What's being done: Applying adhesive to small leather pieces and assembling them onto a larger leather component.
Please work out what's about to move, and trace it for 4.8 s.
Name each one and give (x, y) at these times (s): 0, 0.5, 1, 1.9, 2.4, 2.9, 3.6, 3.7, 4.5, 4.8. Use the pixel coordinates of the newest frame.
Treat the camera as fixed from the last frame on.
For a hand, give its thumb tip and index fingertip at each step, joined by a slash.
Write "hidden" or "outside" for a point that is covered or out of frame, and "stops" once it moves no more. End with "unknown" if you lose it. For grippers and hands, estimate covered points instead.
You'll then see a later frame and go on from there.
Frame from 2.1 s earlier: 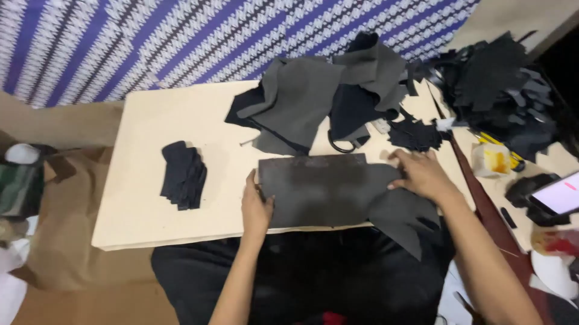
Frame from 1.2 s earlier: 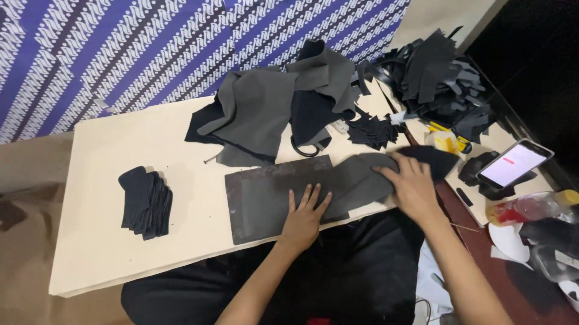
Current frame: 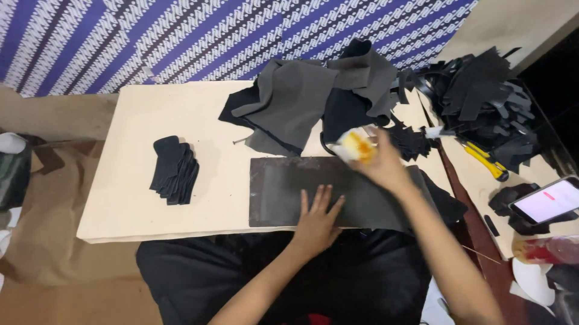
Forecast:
small white glue tub: (356, 146) (320, 152) (320, 144) (334, 153) (338, 150) stops
stack of black leather pieces: (175, 170) (175, 170) (175, 170) (175, 170) (175, 170) (178, 165) (188, 171) (189, 170) (224, 182) (225, 184)
left hand: (341, 230)/(343, 197) (320, 233)/(322, 199) (316, 233)/(321, 199) (320, 232)/(320, 201) (305, 205)/(305, 196) (185, 147)/(144, 151) (196, 165)/(173, 171) (202, 162)/(178, 170) (227, 175)/(198, 167) (235, 180)/(211, 169)
right hand: (350, 165)/(370, 128) (328, 164)/(329, 136) (314, 160)/(329, 128) (334, 174)/(336, 127) (326, 171)/(337, 153) (331, 161)/(340, 154) (342, 168)/(351, 162) (342, 165)/(352, 157) (342, 168)/(352, 160) (341, 168)/(349, 165)

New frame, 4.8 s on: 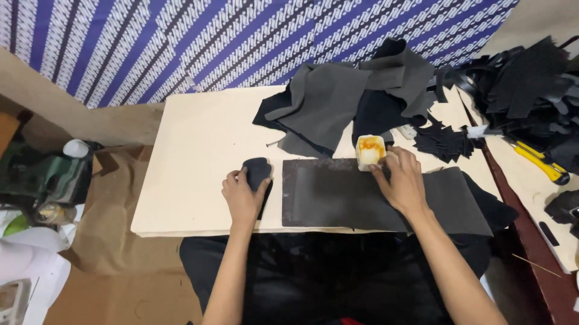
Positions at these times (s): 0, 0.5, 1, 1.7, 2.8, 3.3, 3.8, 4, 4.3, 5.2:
small tapered leather piece: hidden hidden hidden (270, 192) (330, 237) (335, 248) (340, 259) (342, 270) (337, 260) (322, 218)
left hand: (268, 180)/(245, 170) (267, 186)/(255, 177) (260, 180)/(255, 175) (278, 185)/(275, 173) (320, 223)/(317, 226) (330, 231)/(340, 231) (335, 246)/(342, 249) (336, 254)/(336, 260) (328, 244)/(342, 239) (313, 210)/(313, 196)
right hand: (373, 167)/(382, 165) (373, 169)/(382, 165) (376, 169)/(384, 166) (379, 168)/(390, 173) (350, 215)/(372, 166) (353, 231)/(336, 215) (359, 243)/(332, 234) (366, 239)/(331, 244) (377, 232)/(349, 244) (358, 241)/(346, 215)

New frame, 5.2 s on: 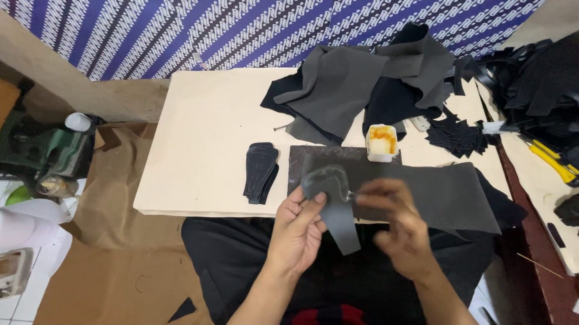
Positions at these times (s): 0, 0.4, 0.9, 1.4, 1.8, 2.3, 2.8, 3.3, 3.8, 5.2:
small tapered leather piece: (334, 204) (336, 207) (332, 198) (323, 178) (328, 178) (326, 176) (326, 176) (326, 176) (326, 176) (326, 182)
left hand: (324, 196)/(324, 182) (334, 212)/(340, 200) (332, 198)/(338, 187) (323, 180)/(320, 174) (324, 179)/(306, 161) (326, 191)/(322, 181) (325, 191)/(321, 179) (326, 193)/(316, 183) (308, 184)/(317, 175) (313, 192)/(314, 180)
right hand: (371, 229)/(359, 203) (360, 221)/(353, 194) (367, 215)/(348, 204) (376, 192)/(368, 177) (355, 190)/(344, 179) (348, 196)/(337, 186) (350, 207)/(343, 199) (331, 181)/(321, 169) (334, 189)/(327, 184) (336, 166)/(327, 150)

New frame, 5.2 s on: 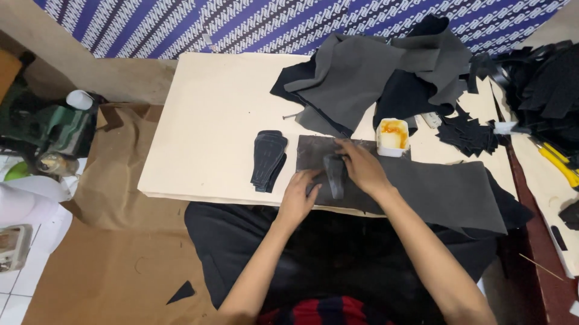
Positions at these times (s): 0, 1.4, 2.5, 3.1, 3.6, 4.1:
small tapered leather piece: (334, 175) (318, 174) (325, 173) stops
left hand: (320, 185)/(321, 172) (306, 173)/(307, 176) (310, 166)/(315, 155) (307, 185)/(311, 176) (308, 199)/(318, 186) (336, 230)/(328, 198)
right hand: (345, 160)/(336, 143) (323, 192)/(317, 181) (340, 165)/(338, 136) (326, 154)/(329, 134) (328, 155)/(331, 131) (322, 213)/(314, 183)

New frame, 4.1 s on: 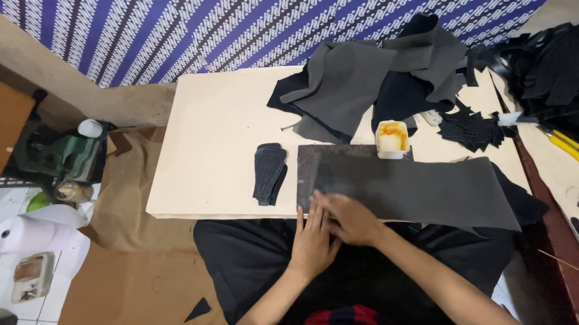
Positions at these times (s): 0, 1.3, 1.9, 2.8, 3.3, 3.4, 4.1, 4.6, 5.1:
small tapered leather piece: hidden hidden hidden hidden hidden hidden hidden (268, 162) (362, 186)
left hand: (340, 239)/(330, 207) (325, 188)/(322, 188) (322, 193)/(327, 168) (332, 184)/(326, 162) (353, 217)/(330, 179) (353, 228)/(330, 188) (281, 175)/(264, 161) (266, 166)/(264, 163) (361, 185)/(355, 179)
right hand: (325, 222)/(314, 193) (331, 195)/(333, 158) (326, 249)/(333, 198) (331, 233)/(346, 185) (382, 151)/(393, 137) (380, 146)/(389, 135) (404, 157)/(404, 146) (400, 160)/(407, 154) (407, 162)/(419, 159)

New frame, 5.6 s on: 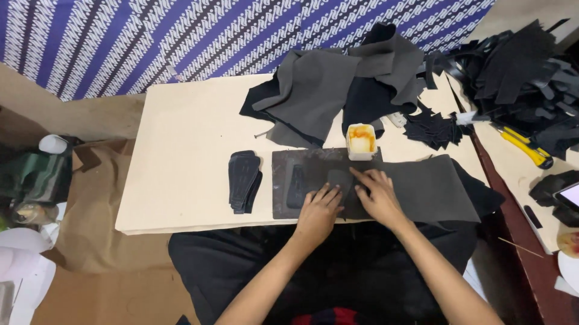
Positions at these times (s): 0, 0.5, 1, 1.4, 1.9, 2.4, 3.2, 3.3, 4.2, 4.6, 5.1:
small tapered leather piece: (339, 183) (337, 191) (337, 191) (337, 191) (337, 191) (337, 191) (337, 191) (337, 191) (320, 199) (312, 197) (328, 188)
left hand: (342, 207)/(341, 195) (340, 210)/(334, 199) (326, 207)/(328, 204) (315, 192)/(328, 186) (317, 194)/(329, 192) (325, 196)/(328, 192) (321, 194)/(326, 190) (314, 193)/(320, 189) (291, 200)/(292, 195) (294, 183)/(315, 190) (310, 194)/(319, 182)
right hand: (357, 188)/(351, 173) (344, 193)/(344, 175) (344, 191)/(335, 185) (348, 211)/(334, 201) (361, 194)/(347, 180) (358, 218)/(347, 205) (339, 224)/(336, 212) (338, 223)/(335, 214) (340, 188)/(344, 159) (338, 217)/(330, 207) (354, 223)/(350, 223)

